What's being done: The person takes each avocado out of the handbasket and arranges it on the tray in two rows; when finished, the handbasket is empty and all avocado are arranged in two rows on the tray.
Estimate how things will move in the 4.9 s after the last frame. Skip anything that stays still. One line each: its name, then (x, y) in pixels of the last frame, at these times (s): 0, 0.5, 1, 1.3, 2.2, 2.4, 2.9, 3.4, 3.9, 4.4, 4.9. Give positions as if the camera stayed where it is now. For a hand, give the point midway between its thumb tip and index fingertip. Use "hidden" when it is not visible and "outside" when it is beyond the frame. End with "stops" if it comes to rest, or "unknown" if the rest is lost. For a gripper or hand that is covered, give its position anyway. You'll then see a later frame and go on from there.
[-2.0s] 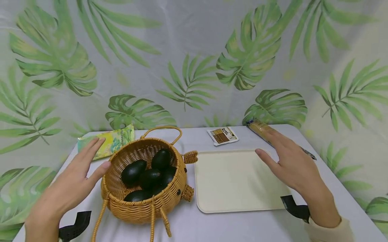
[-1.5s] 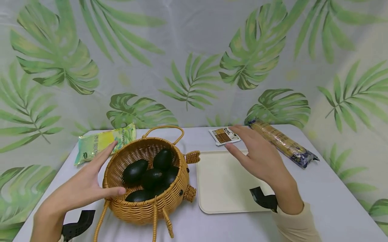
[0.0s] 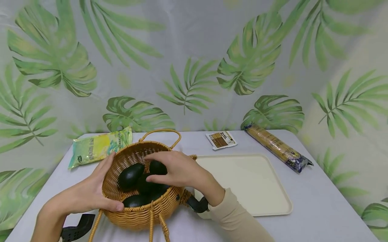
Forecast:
dark green avocado: (146, 184) (147, 182) (147, 182) (147, 182) (145, 176) (144, 176) (148, 173) (160, 165) (177, 161) (196, 157) (209, 154)
right hand: (149, 168) (146, 177) (152, 179) (152, 180) (146, 171) (146, 170) (153, 163) (169, 154) (186, 151) (203, 146) (213, 142)

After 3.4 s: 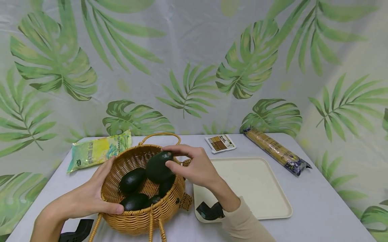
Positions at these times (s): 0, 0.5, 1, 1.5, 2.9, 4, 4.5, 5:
dark green avocado: (160, 167) (177, 164) (195, 160) (209, 157) (219, 169) stops
right hand: (168, 156) (186, 153) (202, 149) (212, 145) (218, 156) (219, 163) (216, 162) (216, 162)

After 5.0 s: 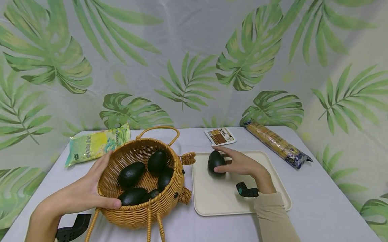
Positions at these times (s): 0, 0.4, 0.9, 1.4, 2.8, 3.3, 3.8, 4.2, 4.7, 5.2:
dark green avocado: (153, 194) (153, 194) (153, 194) (153, 194) (153, 194) (152, 193) (151, 191) (150, 191) (145, 192) (145, 190)
right hand: (216, 156) (216, 150) (205, 144) (179, 149) (141, 184) (147, 191) (151, 195) (150, 195) (141, 189) (140, 182)

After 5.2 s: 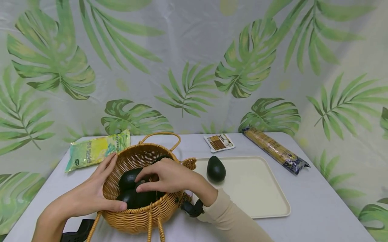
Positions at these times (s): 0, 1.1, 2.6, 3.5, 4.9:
dark green avocado: (145, 194) (146, 187) (148, 185) (143, 184) (148, 184)
right hand: (141, 186) (143, 166) (142, 164) (144, 177) (151, 180)

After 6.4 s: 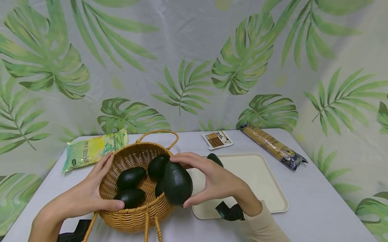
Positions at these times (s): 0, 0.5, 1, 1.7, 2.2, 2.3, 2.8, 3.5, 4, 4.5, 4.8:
dark green avocado: (177, 184) (191, 178) (204, 170) (221, 162) (229, 160) (230, 160) (234, 160) (232, 167) stops
right hand: (180, 181) (193, 176) (206, 168) (222, 159) (230, 158) (230, 157) (235, 157) (235, 159) stops

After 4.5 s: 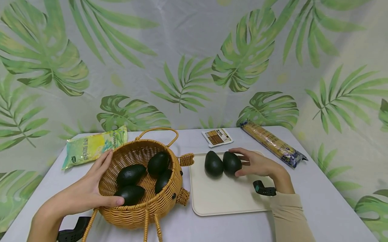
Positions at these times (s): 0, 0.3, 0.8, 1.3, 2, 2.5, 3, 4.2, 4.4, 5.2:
right hand: (234, 161) (235, 159) (233, 153) (229, 149) (220, 149) (211, 150) (196, 150) (149, 165) (144, 169) (129, 178)

